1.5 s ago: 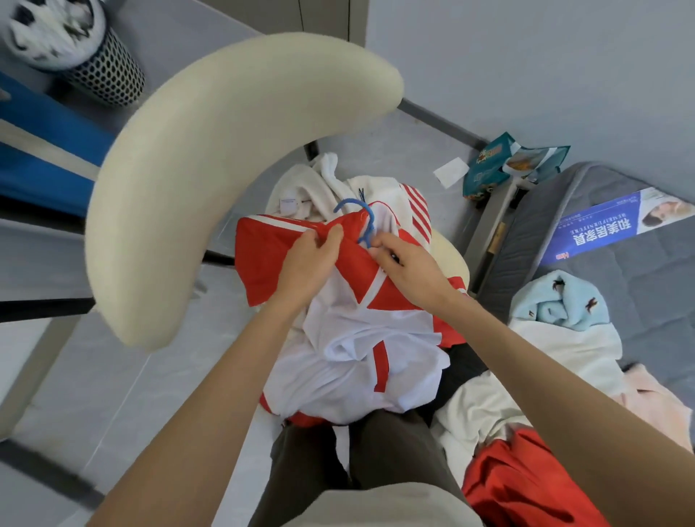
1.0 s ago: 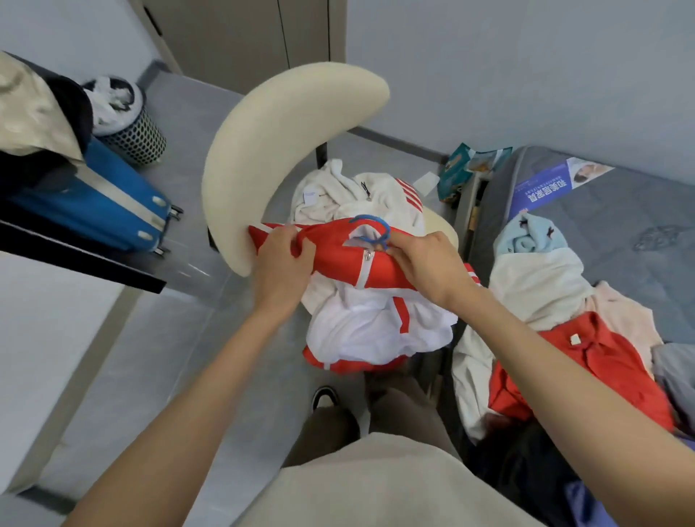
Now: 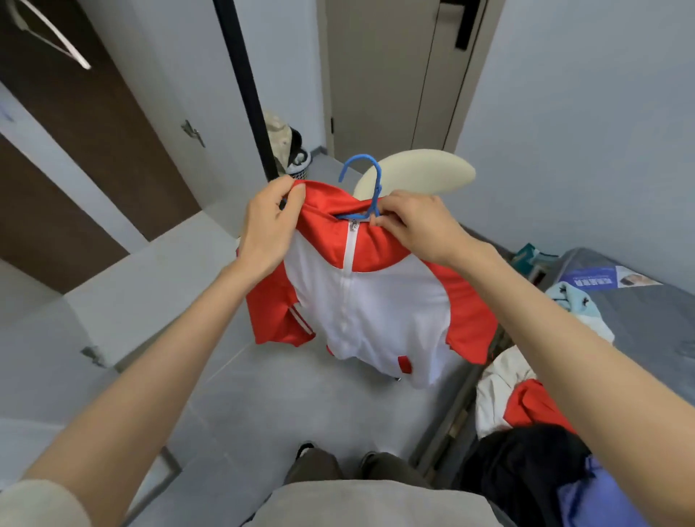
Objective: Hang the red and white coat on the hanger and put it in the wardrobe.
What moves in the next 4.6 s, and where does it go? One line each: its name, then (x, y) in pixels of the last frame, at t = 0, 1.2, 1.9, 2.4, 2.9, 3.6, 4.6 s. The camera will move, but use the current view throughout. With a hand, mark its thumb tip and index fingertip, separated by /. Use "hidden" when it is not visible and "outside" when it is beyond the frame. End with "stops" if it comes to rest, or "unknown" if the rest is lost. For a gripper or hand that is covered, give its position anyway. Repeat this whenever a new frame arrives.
red and white jacket: (364, 288) (89, 335) (126, 307) (103, 295) (153, 311) (211, 331) (178, 308)
blue hanger: (372, 210) (30, 223) (35, 177) (91, 182) (99, 186) (168, 211) (138, 196)
left hand: (299, 185)/(290, 210) (23, 242)/(28, 207) (33, 195)/(52, 211) (87, 184)/(83, 200) (78, 237)/(73, 195) (114, 246)/(131, 240) (137, 228)/(146, 214)
right hand: (374, 214)/(379, 217) (210, 221)/(212, 229) (232, 224)/(237, 183) (155, 205)/(135, 187) (124, 130)/(132, 151) (207, 164)/(206, 161) (175, 156)/(157, 151)

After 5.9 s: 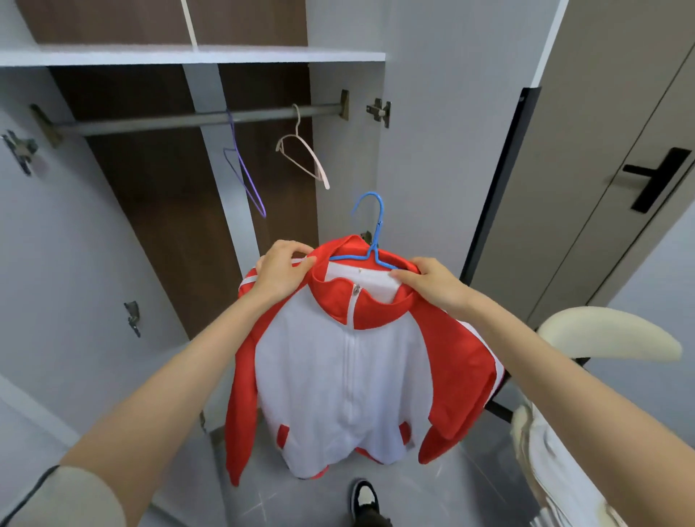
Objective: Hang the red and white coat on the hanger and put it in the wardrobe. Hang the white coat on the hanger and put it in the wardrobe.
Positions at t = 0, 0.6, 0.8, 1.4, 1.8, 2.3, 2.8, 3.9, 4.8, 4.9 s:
red and white jacket: (350, 364) (336, 248) (315, 217) (285, 216) (287, 220) (291, 210) stops
blue hanger: (374, 246) (309, 151) (295, 128) (272, 136) (271, 133) (276, 130) (276, 130) hidden hidden hidden
left hand: (314, 253)/(312, 252) (259, 182)/(243, 164) (256, 175)/(241, 158) (251, 179)/(244, 163) (248, 175)/(241, 158) (271, 171)/(269, 158) (333, 241)/(334, 227) (673, 501)/(665, 472) (610, 447)/(602, 428) (598, 451)/(591, 430)
right hand: (392, 274)/(399, 285) (320, 167)/(316, 174) (302, 145)/(300, 148) (275, 148)/(278, 154) (277, 152)/(286, 150) (312, 174)/(309, 173) (376, 248)/(372, 246) outside (653, 484)/(658, 478) (639, 480)/(650, 475)

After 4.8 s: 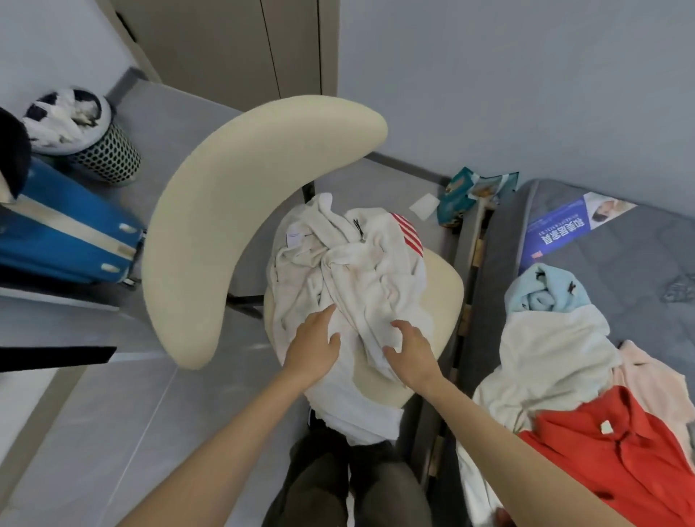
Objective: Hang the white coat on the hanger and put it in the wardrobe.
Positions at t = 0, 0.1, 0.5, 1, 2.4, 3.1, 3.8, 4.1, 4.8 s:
white jacket with red stripes: (347, 293) (347, 293) (348, 295) (368, 302) (338, 343) outside outside outside outside
left hand: (336, 331)/(329, 301) (333, 330)/(325, 300) (317, 340)/(312, 322) (344, 389)/(347, 386) (258, 374)/(260, 366) outside unknown
right hand: (384, 346)/(392, 322) (377, 336)/(390, 310) (367, 335)/(374, 337) (464, 349)/(470, 352) (374, 270)/(377, 268) outside unknown

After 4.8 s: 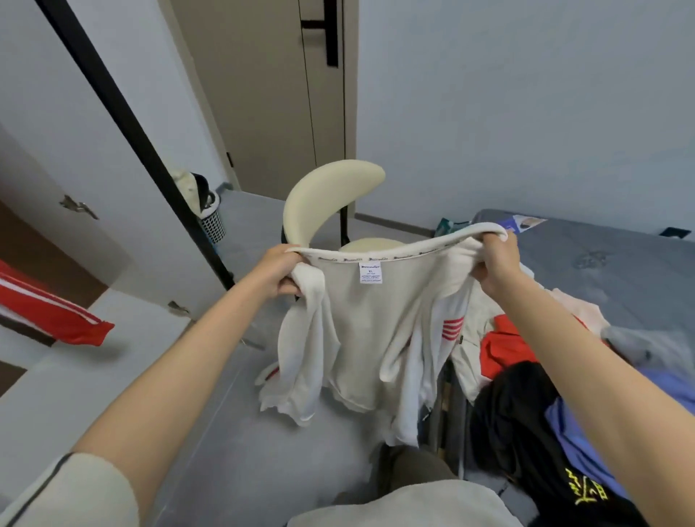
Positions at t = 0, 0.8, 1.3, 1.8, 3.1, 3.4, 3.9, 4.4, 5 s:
white jacket with red stripes: (375, 331) (394, 246) (390, 264) (385, 276) (380, 273) (379, 277) (375, 281) (379, 283) (385, 288)
left hand: (299, 264)/(311, 254) (376, 180)/(375, 173) (378, 247)/(371, 244) (368, 307)/(362, 300) (348, 323)/(337, 331) (342, 329)/(336, 336) (352, 335)/(351, 335) (376, 333)/(376, 331) (395, 336)/(393, 336)
right hand: (484, 241)/(480, 229) (423, 184)/(422, 185) (413, 253)/(413, 254) (416, 293)/(421, 292) (378, 315)/(381, 317) (378, 333)/(377, 341) (369, 319)/(377, 326) (393, 332)/(392, 332) (404, 338)/(404, 335)

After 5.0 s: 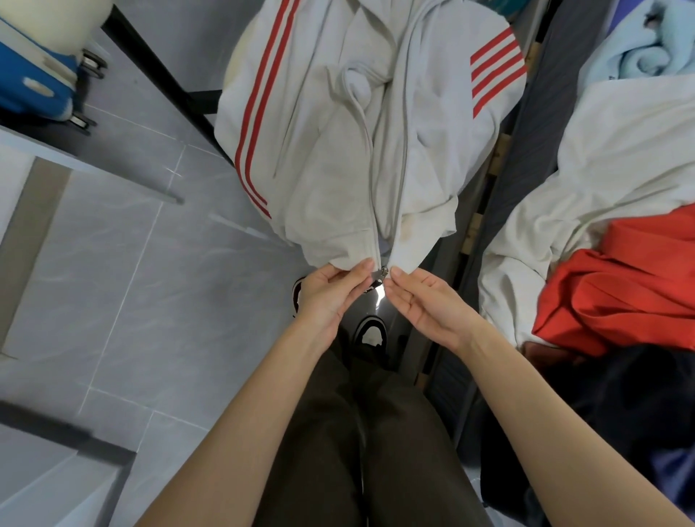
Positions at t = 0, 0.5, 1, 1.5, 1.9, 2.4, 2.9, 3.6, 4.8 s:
white jacket with red stripes: (364, 130) (365, 134) (367, 142) (365, 145) (364, 149) (353, 131) (350, 123) (357, 80) (259, 127)
left hand: (371, 264)/(367, 257) (374, 277)/(371, 273) (377, 287)/(368, 287) (368, 288)/(352, 310) (351, 302)/(332, 324) (373, 239)/(356, 241) (335, 267)/(322, 258) (351, 118)/(344, 127) outside
right hand: (391, 270)/(390, 271) (393, 273)/(387, 270) (387, 282)/(381, 294) (381, 271)/(389, 289) (384, 227)/(388, 239) (374, 215)/(383, 229) (398, 67)/(395, 76) (383, 12)/(383, 22) outside

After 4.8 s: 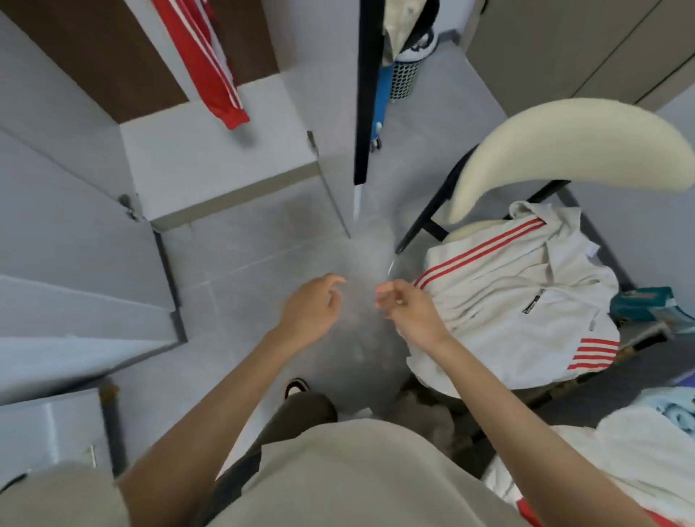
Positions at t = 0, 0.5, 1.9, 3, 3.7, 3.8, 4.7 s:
purple hanger: hidden outside outside outside outside (81, 144) outside
left hand: (336, 289)/(343, 278) outside/(8, 105) outside outside (118, 99)/(131, 124) (172, 132)/(184, 152) (572, 264)/(577, 254)
right hand: (384, 297)/(374, 295) (113, 121)/(113, 114) outside outside (182, 94)/(179, 116) (242, 139)/(240, 162) outside

